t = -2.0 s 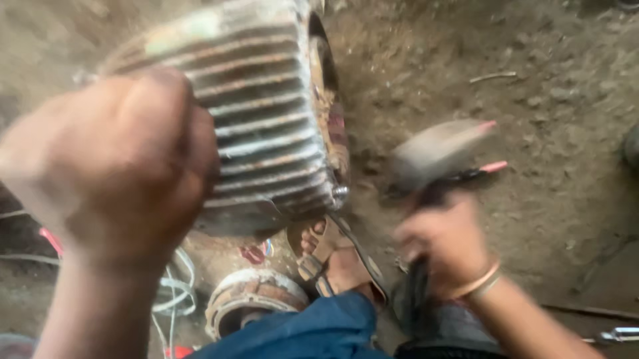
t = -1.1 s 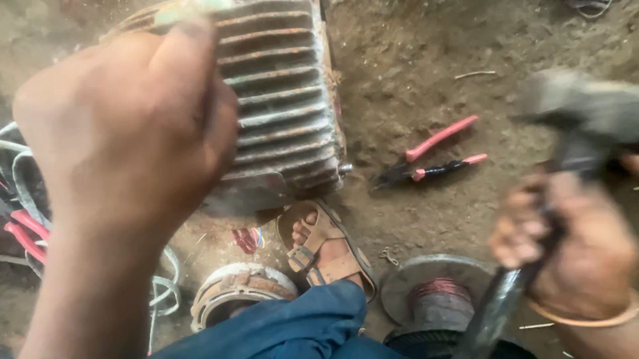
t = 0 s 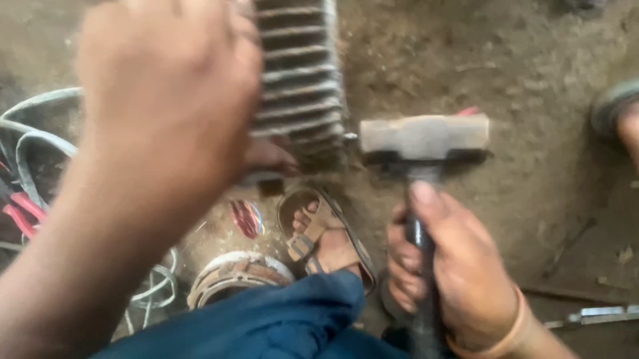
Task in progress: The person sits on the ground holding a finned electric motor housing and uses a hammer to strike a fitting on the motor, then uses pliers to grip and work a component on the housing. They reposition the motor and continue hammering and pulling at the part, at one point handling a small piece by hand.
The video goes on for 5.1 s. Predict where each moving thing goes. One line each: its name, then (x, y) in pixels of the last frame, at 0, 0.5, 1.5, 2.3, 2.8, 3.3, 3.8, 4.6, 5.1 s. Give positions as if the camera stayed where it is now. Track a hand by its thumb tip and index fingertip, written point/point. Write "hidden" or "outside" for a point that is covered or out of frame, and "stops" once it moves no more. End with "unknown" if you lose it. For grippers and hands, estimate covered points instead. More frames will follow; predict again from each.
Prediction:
gray finned motor housing: (240, 75) (247, 62) (235, 76) (245, 78) (247, 76) (253, 82) (254, 76) stops
metal-handled hammer: (421, 194) (420, 192) (421, 217) (420, 270) (414, 243) (424, 339) (453, 325) (457, 279) (445, 179)
left hand: (261, 164)/(201, 15) (264, 158)/outside (253, 142)/(183, 8) (277, 32)/(238, 47) outside (228, 13)/(230, 23) (242, 12)/(234, 25) (231, 16)/(229, 21) (235, 21)/(233, 27)
right hand: (435, 199)/(410, 225) (437, 162)/(397, 200) (407, 194)/(382, 231) (422, 225)/(422, 208) (403, 222)/(410, 201) (409, 281)/(420, 263) (426, 232)/(447, 233) (434, 203)/(448, 204) (431, 168)/(452, 170)

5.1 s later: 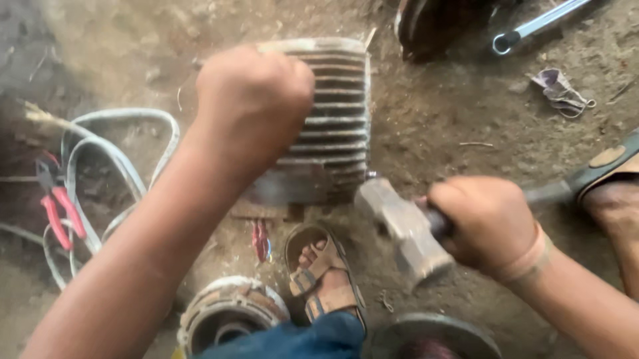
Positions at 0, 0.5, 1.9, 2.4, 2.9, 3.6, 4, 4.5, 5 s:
metal-handled hammer: (439, 219) (431, 284) (432, 255) (447, 244) (436, 267) stops
red pliers with black-taped handle: (428, 207) (428, 207) (428, 207) (428, 207) (428, 207) (434, 226) (395, 199) (380, 211) (380, 207)
left hand: (288, 85)/(285, 88) (276, 89)/(273, 96) (279, 91)/(274, 94) (273, 87)/(268, 93) (251, 92)/(243, 105) (242, 91)/(238, 105) (268, 92)/(263, 99) (269, 77)/(272, 87) (274, 65)/(286, 86)
right hand: (427, 219)/(445, 222) (438, 292)/(447, 276) (422, 256)/(425, 242) (456, 265)/(455, 242) (436, 283)/(424, 243) (427, 260)/(411, 231) (390, 264)/(392, 209) (376, 280)/(371, 236) (375, 260)/(376, 216)

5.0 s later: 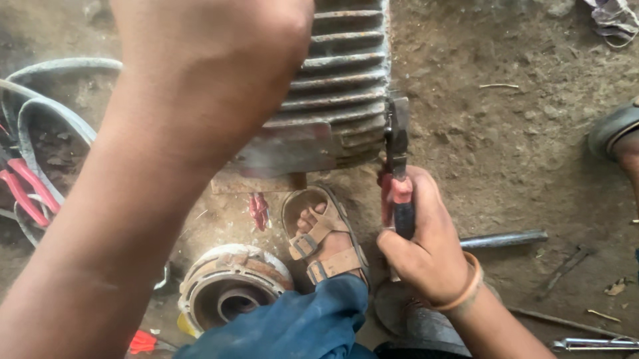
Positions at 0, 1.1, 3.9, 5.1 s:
gray finned motor housing: (290, 78) (290, 67) hidden (282, 57)
left hand: outside/(273, 18) (240, 22)/(240, 36) unknown
right hand: (389, 230)/(391, 181) (373, 240)/(373, 187) (387, 199)/(393, 150) (389, 196)/(390, 161)

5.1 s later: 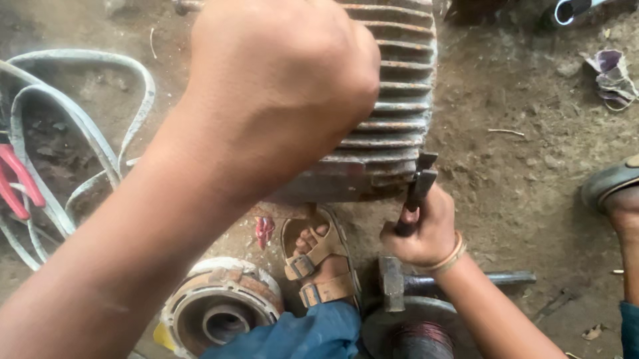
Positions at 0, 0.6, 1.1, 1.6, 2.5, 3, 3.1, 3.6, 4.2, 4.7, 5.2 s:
gray finned motor housing: (324, 95) (328, 97) (328, 90) (313, 87) (314, 93) (335, 86) (336, 91) (341, 84) (347, 61) (346, 129) (394, 176)
red pliers with black-taped handle: (414, 201) (410, 228) (416, 205) outside (573, 88) hidden hidden hidden outside outside hidden
left hand: (321, 49)/(314, 57) (314, 55)/(306, 63) (313, 59)/(307, 60) (306, 107)/(312, 65) (331, 73)/(326, 74) (382, 36)/outside (381, 50)/(372, 5) (364, 10)/outside outside (355, 56)/outside (458, 53)/outside
right hand: (393, 227)/(398, 194) (387, 274)/(392, 233) (412, 235)/(406, 181) (620, 73)/outside (622, 145)/(549, 87) (372, 100)/(338, 47) (386, 114)/(357, 67) (364, 52)/(353, 15) outside outside unknown

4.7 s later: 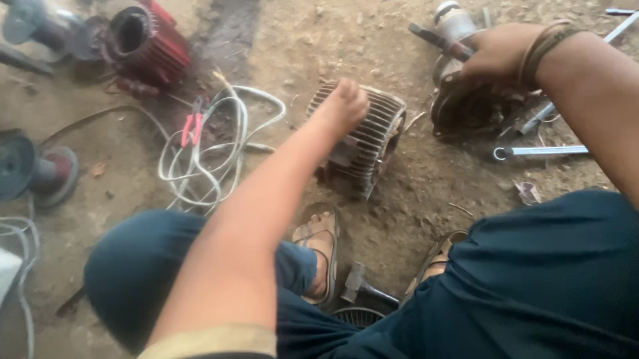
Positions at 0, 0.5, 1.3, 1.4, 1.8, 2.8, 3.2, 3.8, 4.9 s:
gray finned motor housing: (356, 138) (364, 144) (351, 138) (350, 135) (352, 128) (353, 128) (354, 127) (369, 135) (353, 124)
red pliers with black-taped handle: (454, 48) (502, 56) (536, 136) (512, 164) (431, 227) (385, 212) (383, 217) (390, 223) (385, 220)
left hand: (367, 108)/(382, 84) (387, 101)/(392, 81) (354, 121)/(366, 102) (350, 135)/(360, 112) (351, 162)/(356, 127) (356, 158)/(356, 125) (358, 159)/(356, 125) (373, 160)/(378, 132) (359, 164)/(360, 125)
right hand: (453, 81)/(478, 77) (499, 98)/(515, 102) (523, 152)/(539, 170) (497, 180)/(497, 175) (414, 247)/(418, 238) (363, 229)/(373, 208) (362, 232)/(374, 220) (371, 228)/(385, 213) (361, 233)/(377, 217)

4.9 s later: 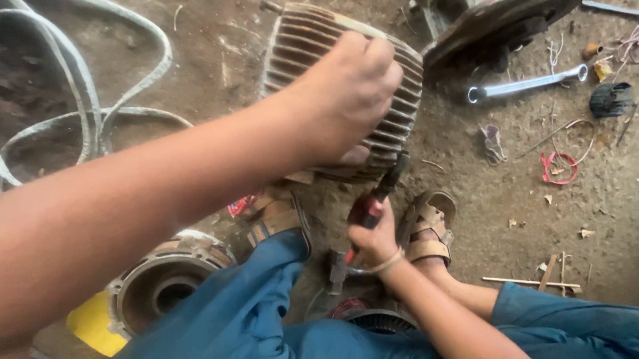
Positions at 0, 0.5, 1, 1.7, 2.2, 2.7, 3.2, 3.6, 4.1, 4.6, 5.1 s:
red pliers with black-taped handle: (375, 204) (375, 205) (373, 199) (361, 226) (369, 224) (376, 203) (380, 196) (378, 200) (371, 203) (370, 208) (383, 229)
left hand: (357, 157)/(352, 94) (359, 147)/(363, 89) (354, 154)/(350, 93) (349, 144)/(339, 98) (332, 137)/(350, 85) (344, 156)/(348, 94) (351, 158)/(352, 89) (354, 153)/(356, 83) (353, 159)/(347, 86) (348, 162)/(345, 92) (349, 162)/(344, 100)
right hand: (349, 226)/(364, 202) (353, 228)/(363, 206) (347, 227)/(362, 192) (342, 253)/(353, 211) (344, 245)/(351, 213) (351, 232)/(346, 205) (356, 226)/(364, 190) (358, 228)/(363, 198) (357, 236)/(358, 212) (356, 238)/(356, 222) (372, 259)/(364, 240)

